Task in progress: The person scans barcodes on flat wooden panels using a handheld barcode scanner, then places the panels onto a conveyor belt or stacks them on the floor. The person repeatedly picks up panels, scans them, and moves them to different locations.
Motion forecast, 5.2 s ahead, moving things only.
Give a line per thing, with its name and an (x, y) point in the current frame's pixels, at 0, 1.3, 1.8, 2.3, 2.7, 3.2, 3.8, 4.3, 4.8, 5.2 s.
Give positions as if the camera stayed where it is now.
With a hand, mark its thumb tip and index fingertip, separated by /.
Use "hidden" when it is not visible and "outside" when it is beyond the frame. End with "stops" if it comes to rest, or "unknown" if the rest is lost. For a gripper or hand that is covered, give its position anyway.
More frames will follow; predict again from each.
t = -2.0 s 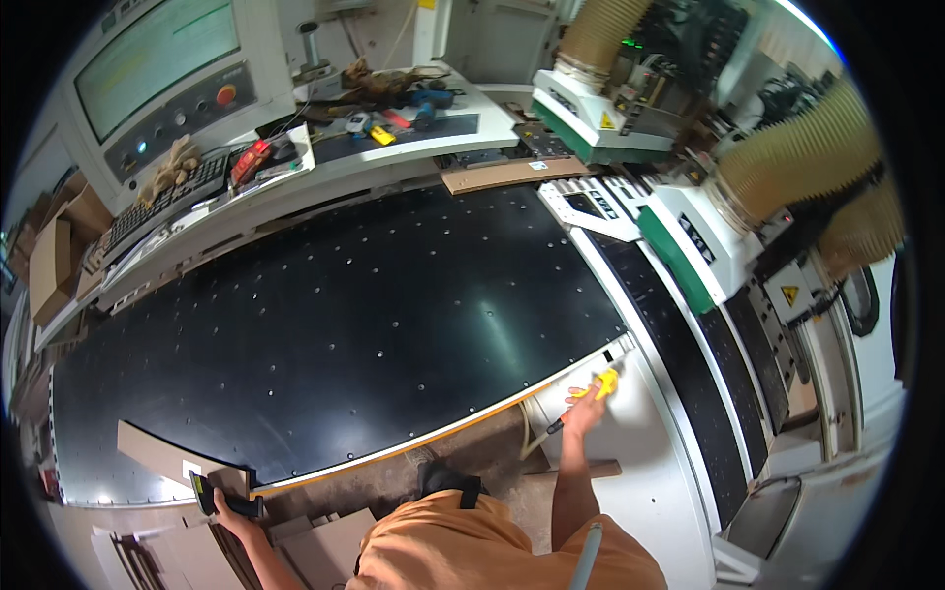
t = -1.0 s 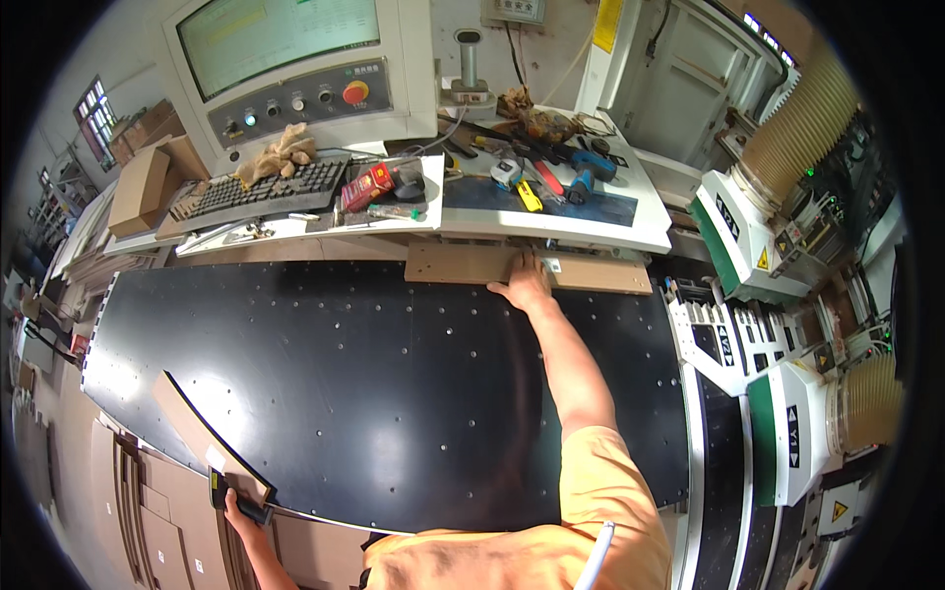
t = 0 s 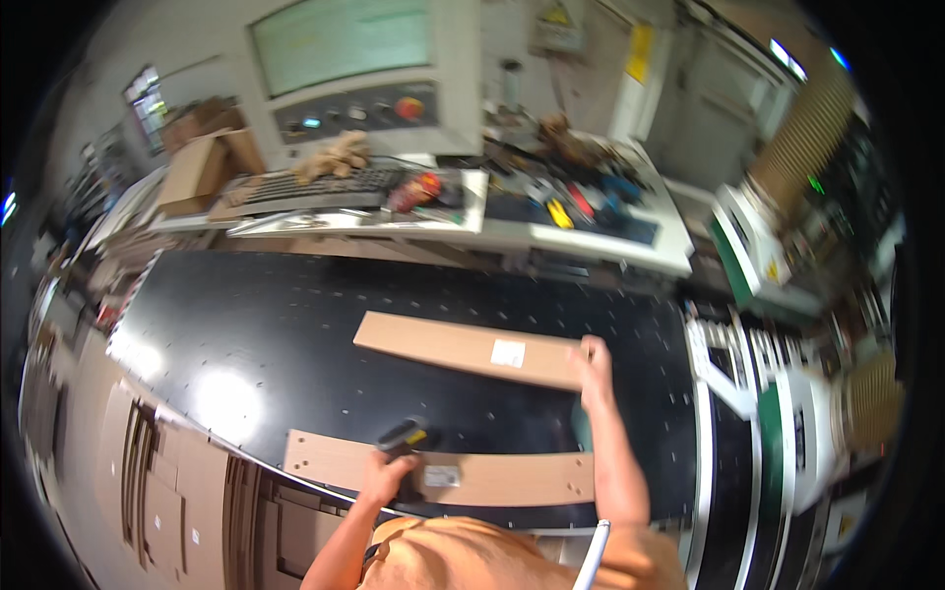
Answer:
black handheld barcode scanner: (402, 448) (380, 447) (282, 451) (299, 453) (304, 550) outside hidden hidden hidden hidden
long wooden panel with corner holes: (440, 475) (440, 475) (432, 482) (461, 472) (455, 515) outside outside outside outside outside
shorter narrow wooden panel: (472, 350) (637, 301) (637, 300) (720, 313) (720, 313) (720, 313) hidden hidden hidden hidden
left hand: (413, 460)/(416, 454) (386, 447)/(387, 452) (290, 455)/(289, 452) (306, 463)/(301, 467) (303, 556)/(302, 552) outside unknown
right hand: (569, 352)/(579, 342) (635, 319)/(651, 313) (635, 321)/(647, 314) (576, 444)/(618, 424) (571, 466)/(604, 451) (440, 587)/(458, 575) outside outside unknown

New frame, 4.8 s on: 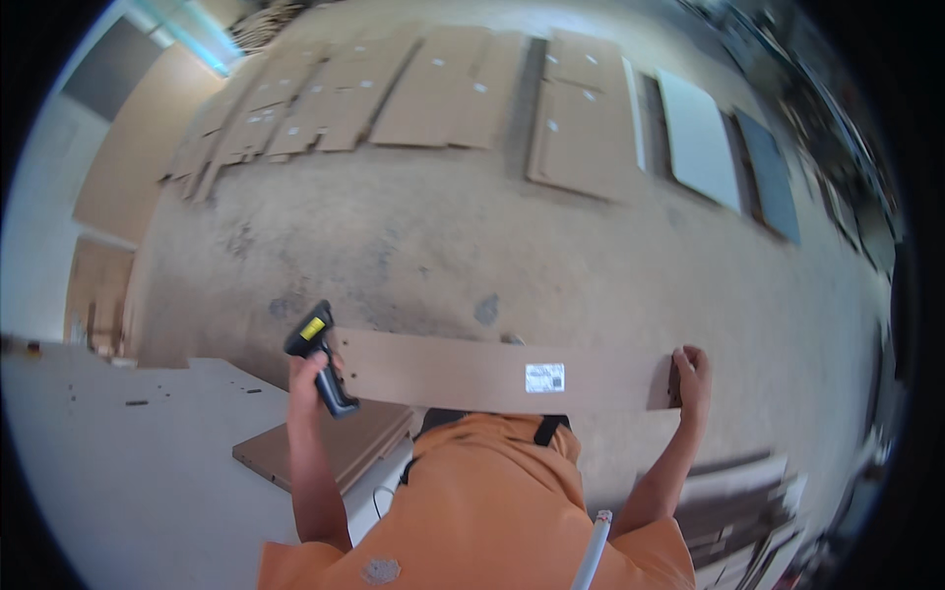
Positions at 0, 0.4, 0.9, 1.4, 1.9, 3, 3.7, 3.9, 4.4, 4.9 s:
black handheld barcode scanner: (317, 354) (329, 378) (296, 357) (161, 396) (113, 324) (105, 304) (116, 210) (126, 200) (124, 205) (125, 194)
long wooden panel with corner holes: (505, 376) (483, 288) (418, 266) (207, 258) (150, 248) (131, 195) (138, 157) (150, 147) (173, 135) (171, 128)
left hand: (321, 355)/(324, 340) (329, 371)/(332, 368) (293, 350)/(297, 354) (157, 394)/(168, 392) (111, 322)/(118, 324) (105, 300)/(106, 304) (116, 208)/(116, 212) (126, 199)/(127, 201) (125, 202)/(126, 204) (126, 193)/(126, 195)
right hand: (680, 349)/(685, 347) (586, 190)/(593, 195) (504, 181)/(513, 186) (253, 181)/(268, 174) (185, 212)/(206, 204) (134, 201)/(137, 205) (139, 167)/(140, 172) (149, 158)/(151, 161) (169, 147)/(172, 148) (174, 175)/(181, 168)

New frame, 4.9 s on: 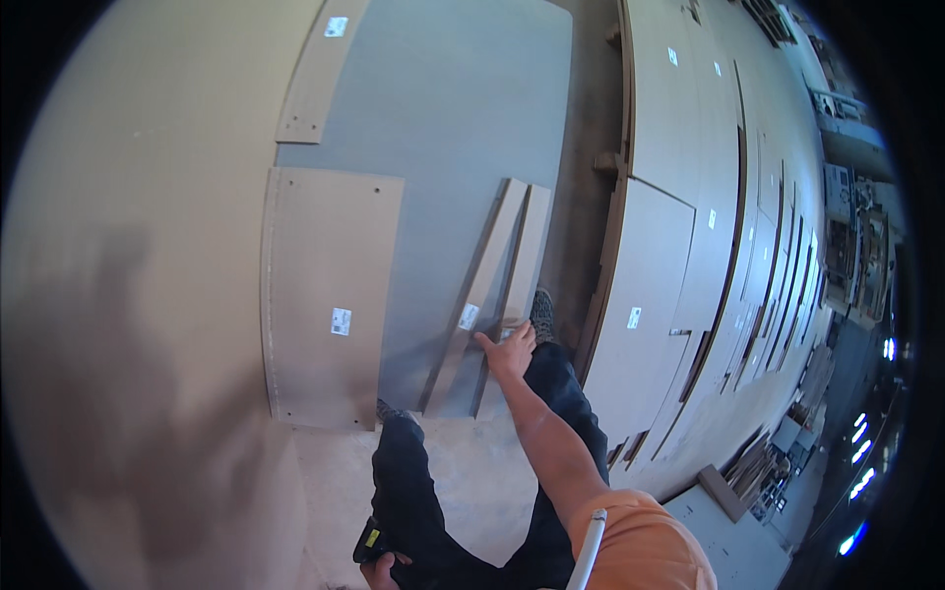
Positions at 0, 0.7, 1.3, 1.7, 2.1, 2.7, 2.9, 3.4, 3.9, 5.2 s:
black handheld barcode scanner: (371, 546) (359, 524) (360, 534) (344, 567) hidden hidden hidden (736, 571) (750, 508) (788, 480)
pair of thin wooden strips: (493, 295) (439, 130) (356, 63) (360, 39) (360, 39) (360, 39) (360, 39) (360, 39) hidden hidden
left hand: (388, 550)/(394, 547) (390, 519)/(396, 518) (393, 527)/(399, 527) (360, 589)/(366, 568) unknown
right hand: (479, 334)/(527, 320) (438, 164)/(472, 136) (367, 161)/(376, 141) (521, 426)/(536, 413) (548, 494)/(556, 488) (506, 573)/(500, 571) (525, 554)/(520, 551) (596, 538)/(592, 536) (643, 510)/(639, 509) (752, 478)/(747, 477)

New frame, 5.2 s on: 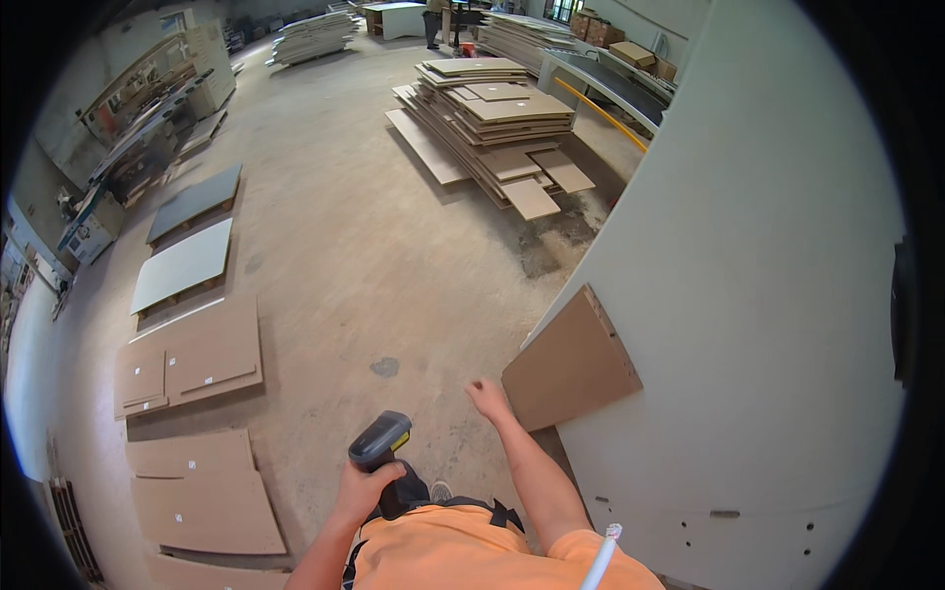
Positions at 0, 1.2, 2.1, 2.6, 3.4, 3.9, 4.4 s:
black handheld barcode scanner: (381, 450) (472, 121) (487, 106) (481, 123) (590, 142) (634, 130) (654, 119)
large square wooden panel: (498, 91) (498, 91) (498, 91) (502, 104) (632, 162) (675, 144) (680, 135)
left hand: (400, 469)/(396, 459) (478, 120)/(476, 126) (491, 105)/(487, 111) (484, 122)/(479, 125) (591, 143)/(592, 148) (638, 132)/(635, 135) (652, 119)/(649, 121)
right hand: (466, 391)/(473, 389) (540, 197)/(541, 201) (536, 107)/(548, 108) (530, 127)/(543, 130) (637, 216)/(632, 232) (684, 193)/(684, 202) (685, 175)/(686, 186)

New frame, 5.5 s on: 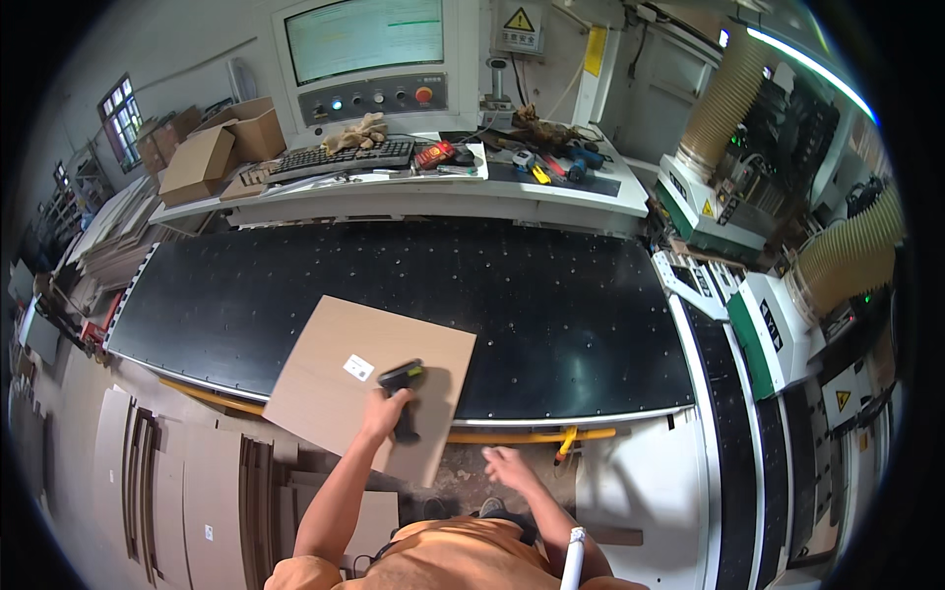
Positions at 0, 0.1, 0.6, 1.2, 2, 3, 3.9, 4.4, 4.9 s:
black handheld barcode scanner: (402, 391) (369, 384) (320, 366) (315, 363) (319, 354) (318, 361) (304, 352) (308, 350) (322, 355)
yellow air blow gun: (567, 442) (567, 440) (609, 440) (515, 489) (475, 529) (483, 464) (618, 456) (672, 542) (576, 426)
large square wooden panel: (372, 383) (352, 378) (298, 366) (292, 363) (287, 366) (291, 362) (292, 353) stops
left hand: (404, 394)/(400, 402) (377, 385)/(376, 394) (327, 364)/(316, 370) (321, 362)/(311, 369) (328, 357)/(320, 365) (325, 357)/(316, 368) (312, 347)/(306, 345) (316, 345)/(308, 353) (330, 350)/(323, 362)
right hand: (490, 452)/(494, 456) (545, 446)/(559, 444) (608, 438)/(606, 438) (531, 491)/(510, 497) (499, 525)/(497, 535) (501, 467)/(486, 484) (612, 458)/(597, 467) (681, 540)/(665, 532) (587, 426)/(569, 444)

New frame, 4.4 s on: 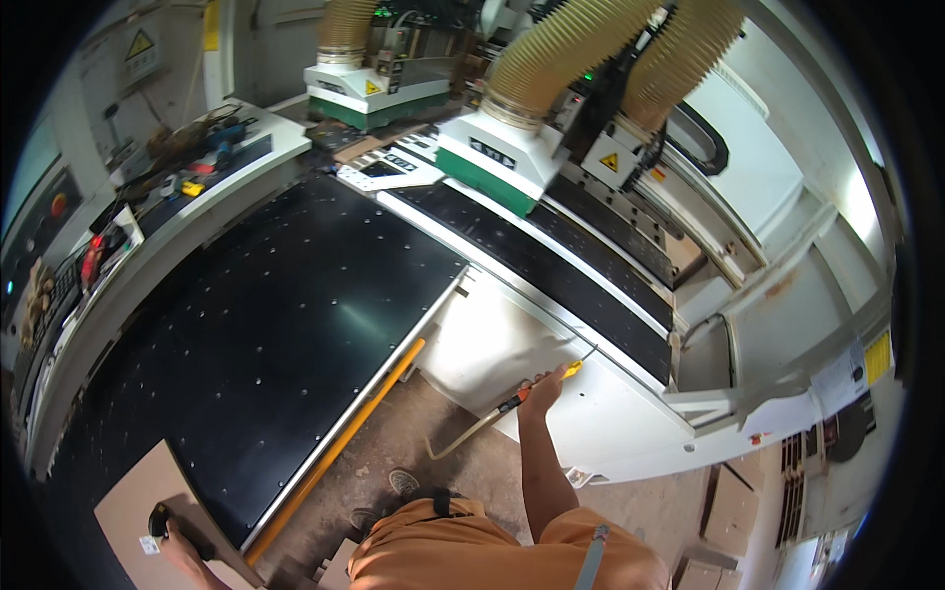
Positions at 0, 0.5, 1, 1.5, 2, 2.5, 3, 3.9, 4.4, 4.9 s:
black handheld barcode scanner: (171, 528) (180, 524) (179, 511) (177, 512) (173, 511) (170, 514) (168, 514) (181, 526) outside (256, 577)
yellow air blow gun: (561, 375) (392, 375) (257, 460) (270, 444) (313, 448) (311, 441) (367, 402) (429, 359) hidden hidden
shorter narrow wooden panel: (362, 147) (362, 147) (362, 147) (362, 147) (362, 147) (362, 147) (362, 147) (362, 147) (362, 147) (259, 255)
large square wooden panel: (162, 531) (167, 540) (167, 542) (167, 542) (167, 545) (164, 548) (166, 551) (172, 538) (182, 538) (181, 527)
left hand: (169, 519)/(174, 529) (178, 516)/(186, 527) (180, 505)/(190, 515) (178, 505)/(183, 512) (177, 507)/(185, 514) (173, 509)/(181, 516) (173, 513)/(178, 516) (181, 522)/(190, 536) outside (253, 569)/(260, 573)
right hand: (566, 366)/(546, 372) (394, 368)/(396, 393) (258, 469)/(281, 480) (278, 443)/(297, 457) (317, 452)/(332, 465) (298, 450)/(313, 463) (275, 433)/(292, 445) (430, 339)/(425, 343) (324, 247)/(325, 226) (231, 277)/(226, 245)

